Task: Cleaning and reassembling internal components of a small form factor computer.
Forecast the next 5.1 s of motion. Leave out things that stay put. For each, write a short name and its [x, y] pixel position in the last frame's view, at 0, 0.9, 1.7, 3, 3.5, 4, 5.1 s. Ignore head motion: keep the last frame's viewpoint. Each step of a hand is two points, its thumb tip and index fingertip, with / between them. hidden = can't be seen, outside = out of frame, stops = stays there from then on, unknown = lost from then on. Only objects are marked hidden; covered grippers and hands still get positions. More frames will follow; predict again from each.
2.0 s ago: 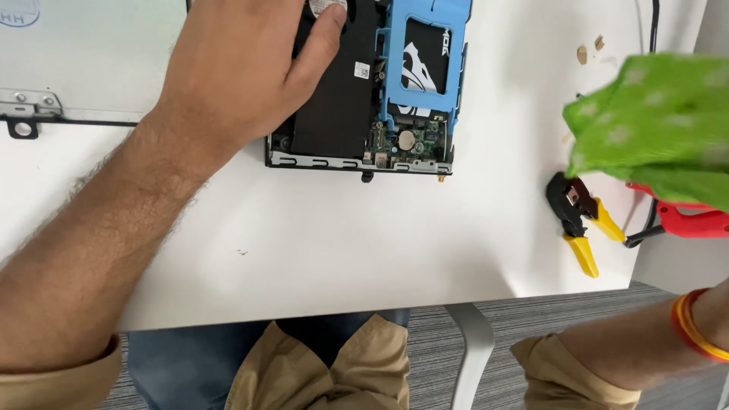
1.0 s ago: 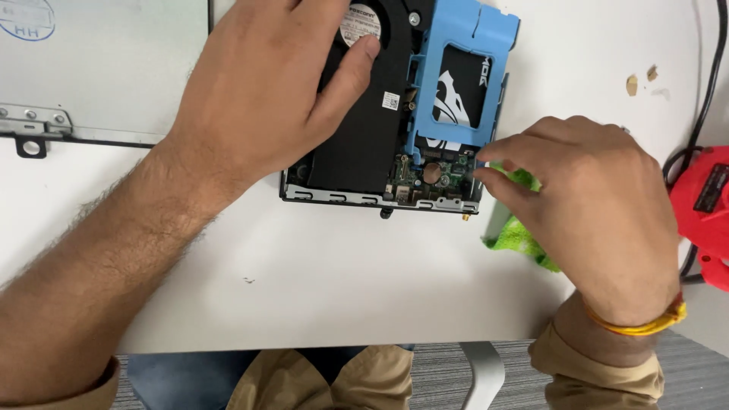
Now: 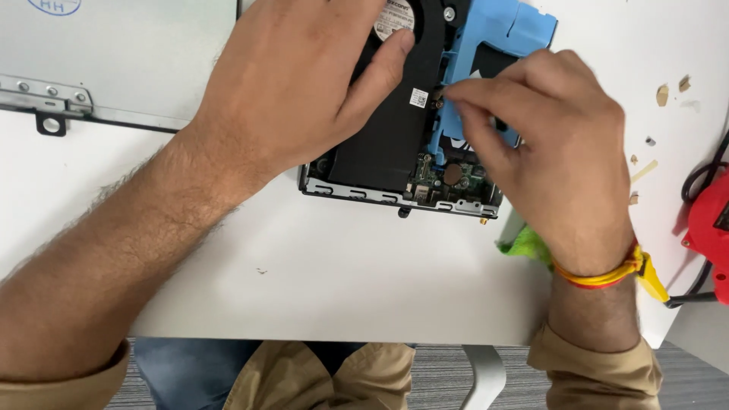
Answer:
small tan debris chip: [440, 101] [418, 109] [416, 110] [451, 117] hidden hidden hidden
left hand: [382, 49]/[380, 2] [380, 51]/outside [375, 51]/[360, 0] [373, 57]/[366, 11] [384, 58]/[385, 9] [382, 58]/[394, 1] [380, 62]/[392, 19]
right hand: [466, 108]/[460, 96] [463, 105]/[437, 102] [459, 116]/[441, 105] [467, 110]/[473, 96] [541, 114]/[553, 90] [709, 165]/[706, 156] [711, 165]/[719, 144]

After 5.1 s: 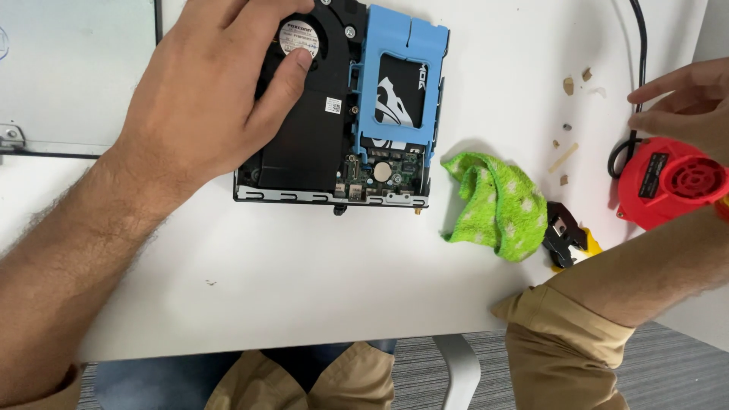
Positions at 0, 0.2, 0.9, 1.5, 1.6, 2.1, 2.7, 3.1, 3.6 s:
blue drive caddy with black SSD: [400, 88] [400, 88] [400, 88] [400, 88] [400, 88] [400, 88] [400, 88] [400, 88] [430, 79]
left hand: [291, 57]/[291, 17] [289, 57]/[288, 16] [294, 58]/[286, 18] [308, 53]/[303, 12] [305, 52]/[300, 8] [309, 44]/[304, 5] [312, 55]/[308, 14] [332, 45]/outside [444, 6]/outside
right hand: [636, 119]/[640, 101] [638, 116]/[641, 97] [619, 107]/[637, 108] [410, 90]/[427, 60] [396, 116]/[417, 92] [376, 154]/[367, 112] [399, 134]/[409, 99] [499, 105]/[528, 110] [414, 177]/[486, 159]

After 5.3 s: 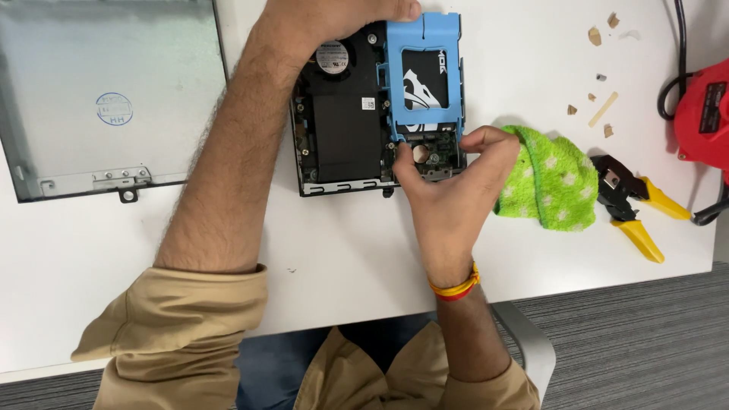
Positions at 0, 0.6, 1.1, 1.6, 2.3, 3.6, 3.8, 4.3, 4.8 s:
right hand: [405, 148]/[467, 146] [407, 147]/[462, 152] [407, 148]/[462, 147] [407, 146]/[459, 147] [407, 147]/[457, 149] [397, 146]/[459, 138] [396, 146]/[455, 141] [400, 143]/[449, 144] [436, 145]/[457, 144]

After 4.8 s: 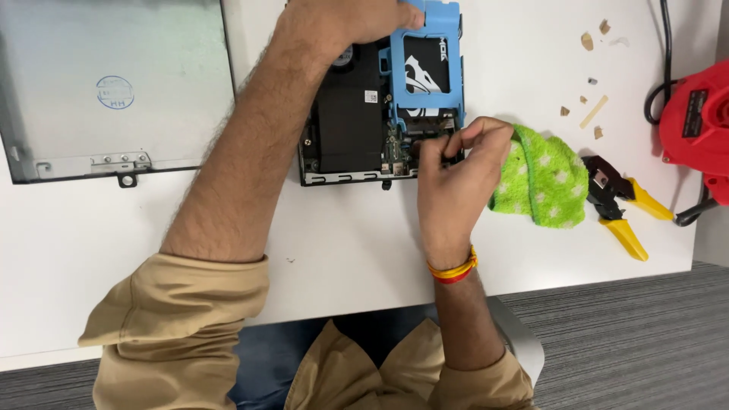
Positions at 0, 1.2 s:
left hand: [419, 15]/[394, 14] [422, 30]/[388, 15]
right hand: [441, 139]/[463, 138] [403, 136]/[459, 125]

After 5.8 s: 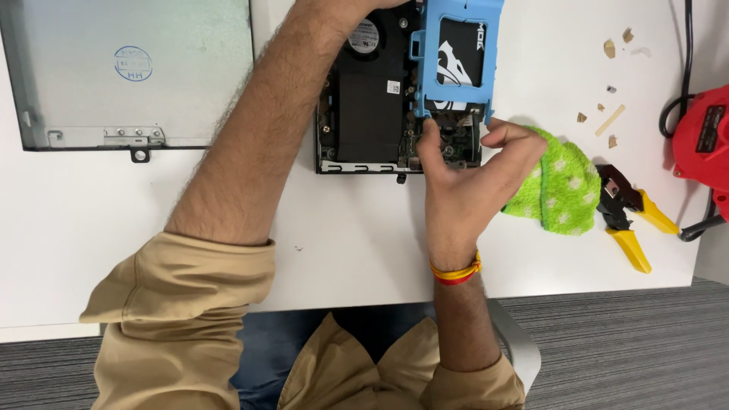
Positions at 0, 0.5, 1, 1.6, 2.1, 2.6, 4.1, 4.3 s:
blue drive caddy with black SSD: [460, 52] [489, 40] outside outside outside outside outside outside
right hand: [428, 124]/[480, 149] [456, 127]/[515, 142] [547, 37]/[625, 7] [561, 15]/outside outside/[578, 5] outside outside [531, 11]/outside

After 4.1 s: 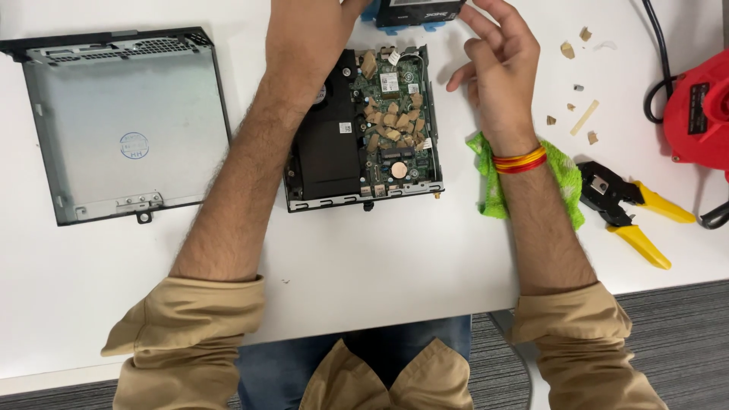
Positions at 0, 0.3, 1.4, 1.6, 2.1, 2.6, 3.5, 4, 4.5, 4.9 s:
blue drive caddy with black SSD: [417, 8] [417, 8] [566, 11] [575, 13] [512, 20] [490, 25] [493, 27] [517, 22] [517, 7] [495, 15]
left hand: outside outside [463, 3]/[472, 20] [468, 19]/[475, 36] [437, 1]/[423, 3] [429, 28]/[426, 12] [432, 24]/[419, 17] [484, 34]/[469, 23] [480, 23]/[473, 6] [458, 27]/[444, 3]
right hand: [475, 39]/outside [472, 51]/outside [583, 54]/[598, 5] [558, 30]/[573, 11] [499, 23]/[517, 17] [475, 36]/[484, 27] [478, 38]/[489, 30] [539, 22]/[520, 7] [496, 23]/outside [484, 27]/[505, 9]

